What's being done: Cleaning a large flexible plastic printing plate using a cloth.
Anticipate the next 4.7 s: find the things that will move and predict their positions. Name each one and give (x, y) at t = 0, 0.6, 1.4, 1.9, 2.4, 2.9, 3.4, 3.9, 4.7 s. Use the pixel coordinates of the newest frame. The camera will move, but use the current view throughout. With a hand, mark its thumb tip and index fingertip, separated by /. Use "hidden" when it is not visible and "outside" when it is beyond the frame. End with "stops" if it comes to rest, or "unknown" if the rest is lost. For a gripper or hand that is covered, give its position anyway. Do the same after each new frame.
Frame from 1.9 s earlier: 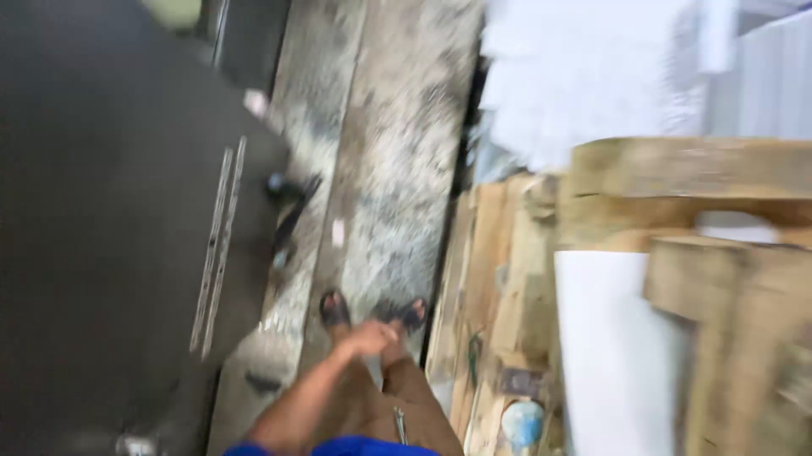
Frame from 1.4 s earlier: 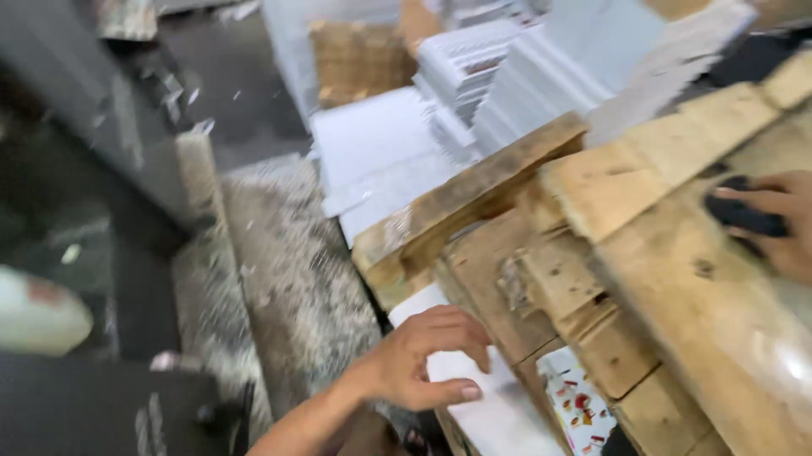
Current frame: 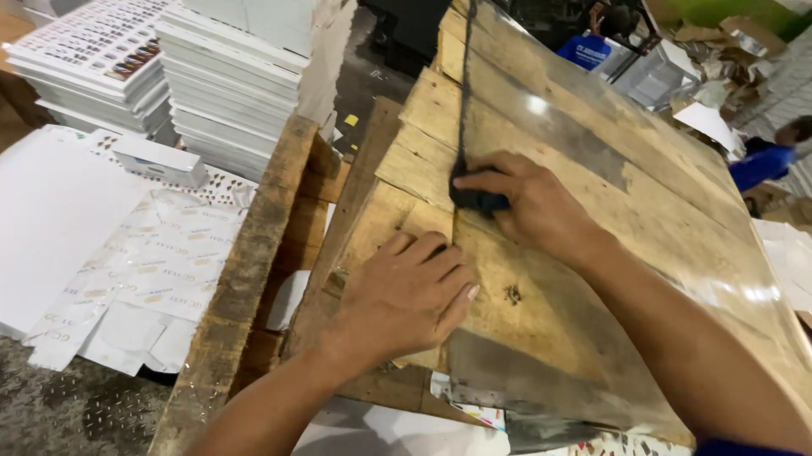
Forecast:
black cleaning cloth: (477, 190) (463, 191) (483, 116) (475, 145) (461, 163) (469, 184) (469, 217) (508, 288) (535, 341)
large transparent plastic plate: (603, 234) (598, 224) (581, 222) (577, 216) (578, 213) (580, 215) (581, 223) (573, 219) (585, 237)
left hand: (473, 291)/(454, 280) (462, 282)/(456, 264) (468, 285)/(458, 270) (469, 291)/(457, 276) (458, 282)/(449, 266) (457, 279)/(446, 264) (454, 287)/(443, 271) (453, 284)/(441, 266) (457, 282)/(454, 266)
right hand: (498, 211)/(458, 186) (490, 207)/(447, 190) (492, 129)/(468, 108) (488, 154)/(462, 137) (466, 171)/(445, 153) (488, 195)/(455, 175) (470, 228)/(451, 210) (515, 304)/(490, 287) (544, 359)/(518, 335)

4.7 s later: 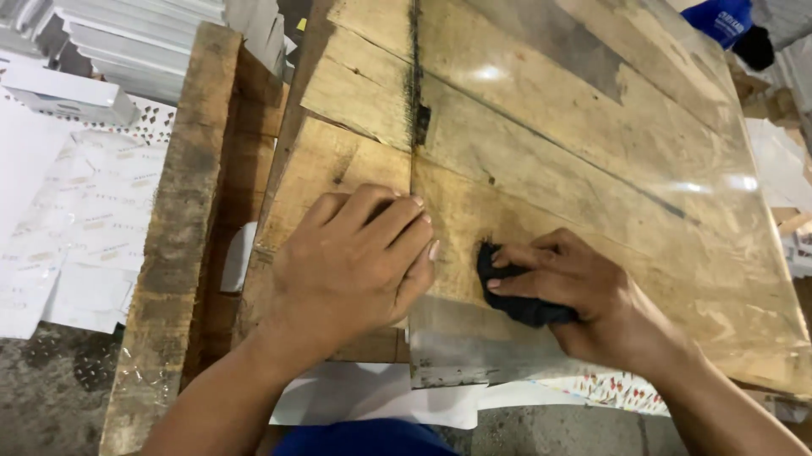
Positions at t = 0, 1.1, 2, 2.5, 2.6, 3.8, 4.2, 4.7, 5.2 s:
black cleaning cloth: (518, 291) (425, 214) (422, 120) (411, 103) (421, 141) (420, 120) (418, 65) (436, 71) (459, 8)
large transparent plastic plate: (584, 171) (600, 197) (530, 146) (522, 139) (534, 139) (544, 141) (548, 142) (535, 132) (550, 150)
left hand: (425, 237)/(420, 217) (396, 244)/(392, 247) (417, 245)/(395, 235) (412, 243)/(393, 224) (413, 244)/(395, 226) (417, 247)/(399, 228) (420, 249)/(404, 230) (421, 258)/(405, 241) (430, 261)/(411, 254)
right hand: (527, 308)/(499, 288) (458, 214)/(421, 194) (444, 132)/(406, 100) (436, 107)/(395, 86) (447, 135)/(408, 113) (444, 123)/(402, 107) (439, 66)/(406, 49) (454, 81)/(419, 58) (479, 14)/outside

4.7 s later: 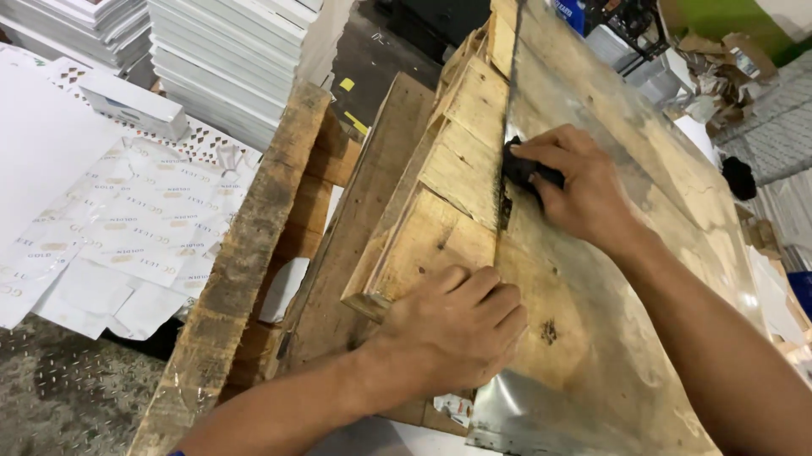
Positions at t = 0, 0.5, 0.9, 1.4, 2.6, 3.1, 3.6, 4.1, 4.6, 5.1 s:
black cleaning cloth: (525, 168) (547, 123) (536, 157) (529, 189) (691, 355) (674, 342) (688, 344) (691, 315) (683, 427) (614, 385)
large transparent plastic plate: (622, 241) (628, 257) (632, 264) (667, 282) (686, 319) (677, 309) (680, 321) (684, 306) (635, 298) (706, 306)
left hand: (514, 329)/(504, 311) (524, 333)/(512, 324) (523, 336)/(513, 318) (524, 321)/(521, 307) (518, 317)/(513, 323) (574, 443)/(570, 385) (596, 450)/(595, 442) outside (627, 301)/(605, 262) (564, 306)/(553, 283)
right hand: (538, 179)/(514, 156) (561, 130)/(538, 107) (552, 167)/(527, 144) (541, 194)/(517, 178) (691, 363)/(686, 340) (683, 352)/(674, 323) (690, 361)/(690, 331) (704, 317)/(689, 295) (692, 447)/(680, 420) (621, 402)/(613, 371)

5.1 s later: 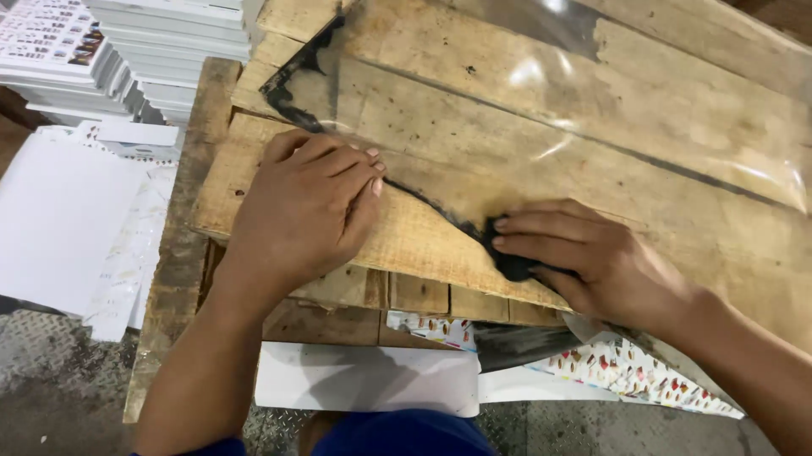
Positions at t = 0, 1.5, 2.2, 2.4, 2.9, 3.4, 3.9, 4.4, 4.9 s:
black cleaning cloth: (514, 256) (595, 294) (587, 318) (652, 334) (709, 340) (690, 336) (694, 337) (586, 335) (661, 309)
large transparent plastic plate: (571, 133) (478, 163) (474, 174) (471, 174) (480, 181) (474, 173) (485, 174) (490, 183) (504, 185)
left hand: (378, 184)/(378, 166) (439, 284)/(403, 225) (413, 275)/(413, 240) (404, 270)/(416, 247) (388, 282)/(418, 246) (384, 273)/(415, 253) (378, 292)/(413, 258) (383, 290)/(414, 263) (379, 276)/(395, 259)
right hand: (531, 273)/(502, 241) (596, 315)/(599, 277) (584, 342)/(595, 311) (655, 349)/(663, 320) (725, 342)/(742, 312) (686, 364)/(706, 326) (691, 366)/(699, 332) (576, 357)/(579, 327) (657, 320)/(658, 300)

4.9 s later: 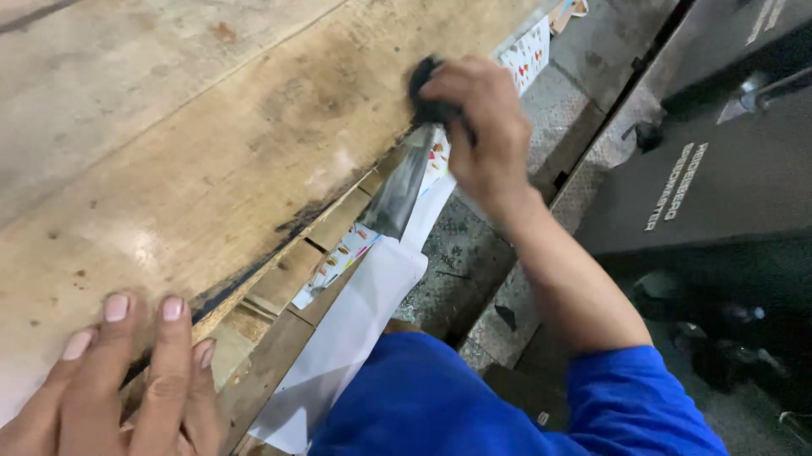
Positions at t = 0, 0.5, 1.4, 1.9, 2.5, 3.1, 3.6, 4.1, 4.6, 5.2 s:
black cleaning cloth: (434, 96) (461, 94) (470, 104) (457, 126) (428, 115) (452, 87) (465, 94) (457, 125) (502, 92) (492, 96)
large transparent plastic plate: (178, 114) (150, 146) (154, 142) (154, 143) (119, 159) (107, 160) (110, 151) (128, 128) (174, 22) outside
left hand: (188, 336)/(178, 308) (202, 316)/(198, 287) (215, 326)/(168, 286) (215, 330)/(172, 291) (202, 314)/(165, 339) (169, 324)/(149, 345) (174, 325)/(149, 347) (189, 324)/(157, 338) (177, 334)/(126, 359) (492, 119)/(479, 79)
right hand: (439, 107)/(426, 92) (469, 109)/(457, 78) (477, 124)/(463, 98) (470, 142)/(450, 121) (442, 133)/(418, 104) (462, 104)/(446, 77) (474, 108)/(456, 82) (466, 141)/(447, 110) (479, 106)/(475, 73) (492, 92)/(486, 89)

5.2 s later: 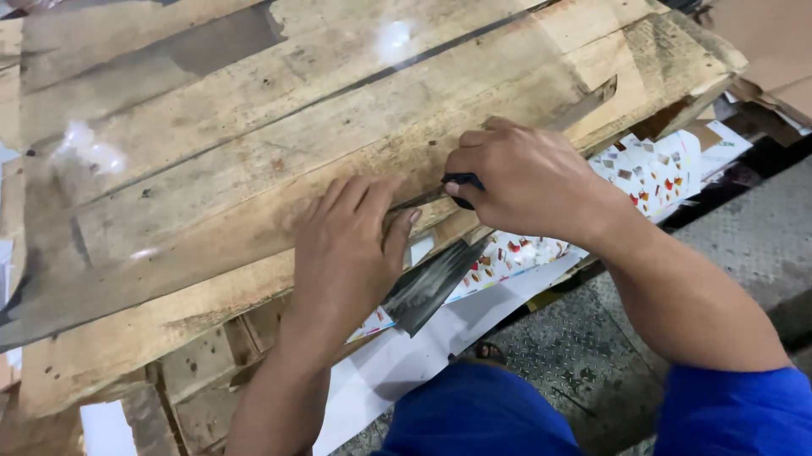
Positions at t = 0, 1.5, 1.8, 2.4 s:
black cleaning cloth: (463, 187) (418, 116) (393, 182) (408, 175)
large transparent plastic plate: (292, 120) (253, 179) (244, 190) (248, 182)
left hand: (411, 213)/(400, 181) (350, 206)/(332, 217) (342, 208)/(334, 207) (350, 229)/(350, 229)
right hand: (457, 185)/(463, 180) (412, 118)/(402, 83) (416, 201)/(382, 187) (429, 184)/(395, 184)

